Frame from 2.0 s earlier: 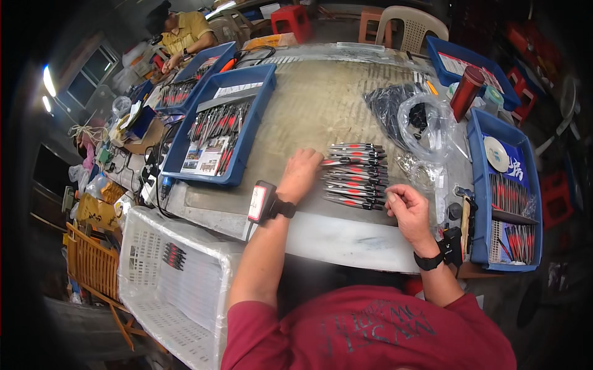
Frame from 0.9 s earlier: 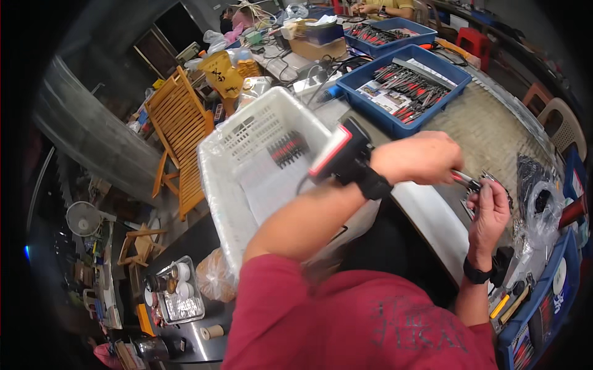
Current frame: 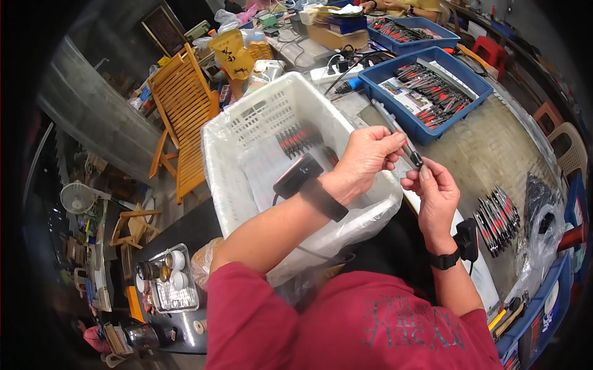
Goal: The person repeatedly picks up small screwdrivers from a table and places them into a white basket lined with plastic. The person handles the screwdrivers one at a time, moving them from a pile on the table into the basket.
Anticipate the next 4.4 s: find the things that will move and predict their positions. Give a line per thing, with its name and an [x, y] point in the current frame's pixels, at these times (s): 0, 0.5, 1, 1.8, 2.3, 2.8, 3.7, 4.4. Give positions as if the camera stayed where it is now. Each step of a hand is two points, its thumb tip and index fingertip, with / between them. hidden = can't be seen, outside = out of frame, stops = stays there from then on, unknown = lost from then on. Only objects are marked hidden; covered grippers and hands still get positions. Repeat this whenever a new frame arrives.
silver and red screwdriver: [406, 146] [250, 77] [251, 138] [277, 149] stops
left hand: [401, 133]/[402, 144] [248, 72]/[249, 77] [252, 131]/[249, 135] [281, 153]/[279, 161] [279, 154]/[276, 160] stops
right hand: [426, 169]/[419, 159] [376, 212]/[372, 202] [374, 217]/[373, 210] [377, 223]/[374, 215] stops

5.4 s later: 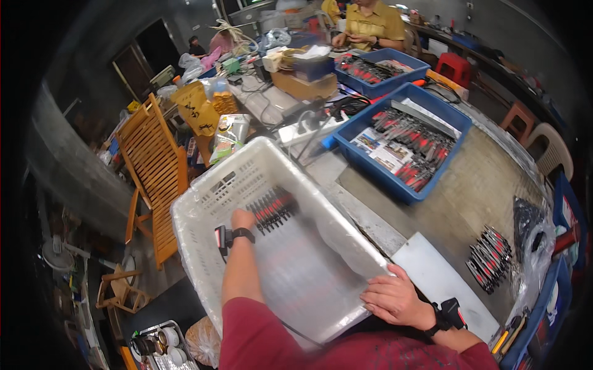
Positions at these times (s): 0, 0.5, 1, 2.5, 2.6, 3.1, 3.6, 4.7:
silver and red screwdriver: hidden hidden hidden [489, 248] [492, 247] [461, 209] [250, 189] [251, 221]
left hand: [248, 215]/[248, 217] [288, 194]/[284, 202] [418, 193]/[412, 190] [481, 268]/[478, 267] [483, 265]/[479, 265] [479, 220]/[477, 225] [258, 185]/[260, 193] [253, 221]/[252, 225]
right hand: [370, 304]/[366, 298] [396, 301]/[396, 292] [478, 286]/[482, 280] [503, 262]/[506, 262] [507, 261]/[509, 262] [487, 268]/[494, 260] [473, 266]/[475, 256] [455, 264]/[455, 257]

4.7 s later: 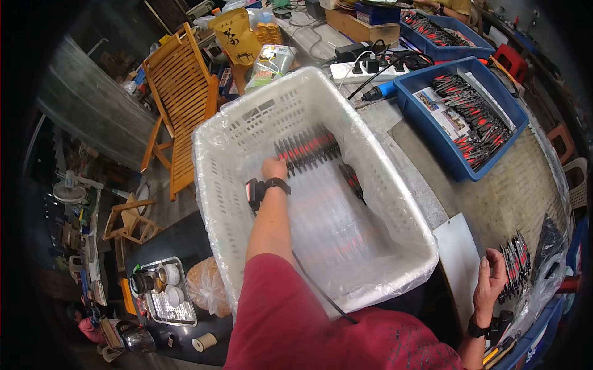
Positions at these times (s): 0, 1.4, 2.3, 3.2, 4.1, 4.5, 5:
silver and red screwdriver: hidden [517, 265] [520, 267] [361, 118] [276, 162] stops
left hand: [283, 159]/[280, 163] [335, 127]/[331, 135] [435, 205]/[428, 209] [364, 122]/[364, 132] [278, 164]/[277, 172] [276, 161]/[274, 167] [277, 166]/[276, 166]
right hand: [486, 261]/[487, 253] [519, 284]/[521, 282] [522, 284]/[521, 285] [484, 271]/[487, 257] [489, 270]/[492, 260] [486, 268]/[488, 258] [494, 273]/[496, 263]

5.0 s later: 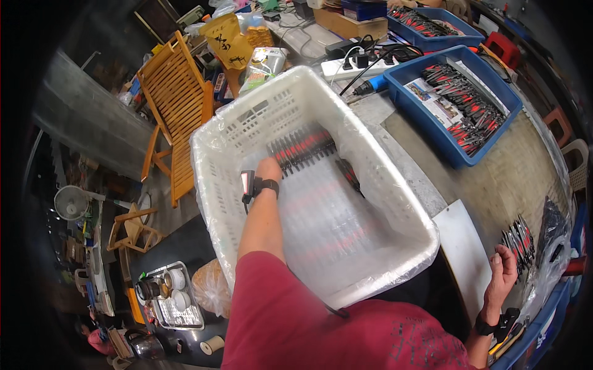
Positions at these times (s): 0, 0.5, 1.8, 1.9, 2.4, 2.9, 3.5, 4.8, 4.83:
silver and red screwdriver: [275, 159] [315, 156] [315, 156] [315, 156] hidden hidden hidden hidden hidden
silver and red screwdriver: hidden hidden [489, 236] [487, 229] [397, 126] [267, 152] [270, 165] hidden hidden
left hand: [275, 166]/[274, 166] [286, 141]/[280, 152] [485, 245]/[481, 239] [488, 240]/[484, 236] [400, 130]/[399, 136] [270, 152]/[271, 158] [269, 165]/[269, 167] [464, 209]/[459, 208] [473, 226]/[468, 225]
right hand: [497, 258]/[499, 248] [533, 273]/[535, 266] [493, 268]/[500, 267] [488, 263]/[496, 262] [485, 253]/[490, 241] [499, 256]/[500, 246] [494, 252]/[494, 244] [516, 275]/[519, 271] [513, 274]/[518, 270]

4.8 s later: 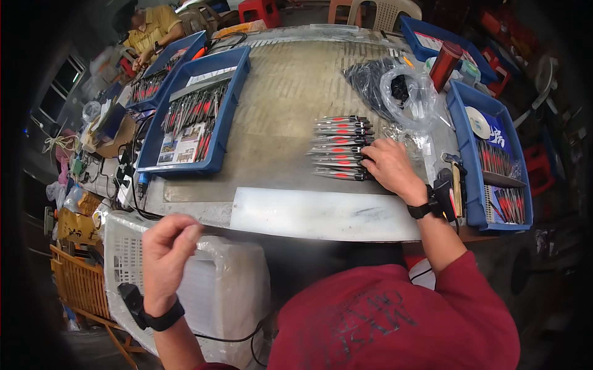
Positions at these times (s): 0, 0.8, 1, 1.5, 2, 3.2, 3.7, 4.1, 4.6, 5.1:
silver and red screwdriver: hidden [342, 158] [341, 158] [255, 195] [113, 217] [169, 287] [168, 288] [163, 283] [152, 267] hidden
left hand: [194, 230]/[196, 231] [260, 228]/[259, 230] [259, 227]/[259, 227] [264, 204]/[270, 202] [115, 221]/[121, 218] [168, 290]/[172, 293] [164, 289]/[165, 292] [143, 282]/[148, 285] [114, 238]/[115, 232] [182, 219]/[182, 210]
right hand: [366, 162]/[366, 154] [370, 169]/[371, 161] [371, 167]/[374, 161] [291, 207]/[293, 198] [298, 191]/[289, 179] unknown

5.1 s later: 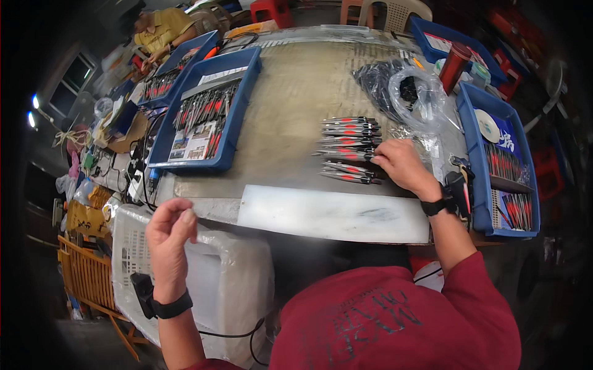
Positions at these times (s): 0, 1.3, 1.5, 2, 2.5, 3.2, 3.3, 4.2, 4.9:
silver and red screwdriver: [348, 154] [156, 275] [170, 285] [173, 284] [169, 285] hidden hidden hidden hidden
left hand: [189, 213]/[190, 205] [159, 274]/[163, 277] [172, 285]/[175, 289] [173, 284]/[177, 288] [170, 286]/[172, 290] [144, 264]/[147, 263] [134, 249]/[136, 246] [201, 219]/[204, 210] [213, 228]/[217, 218]
right hand: [375, 159]/[380, 155] [303, 182]/[298, 172] [308, 180]/[305, 171] [309, 183]/[307, 176] [315, 179]/[312, 171] [376, 160]/[373, 151] [382, 157]/[381, 151] [378, 176]/[383, 172] [373, 174]/[377, 170]

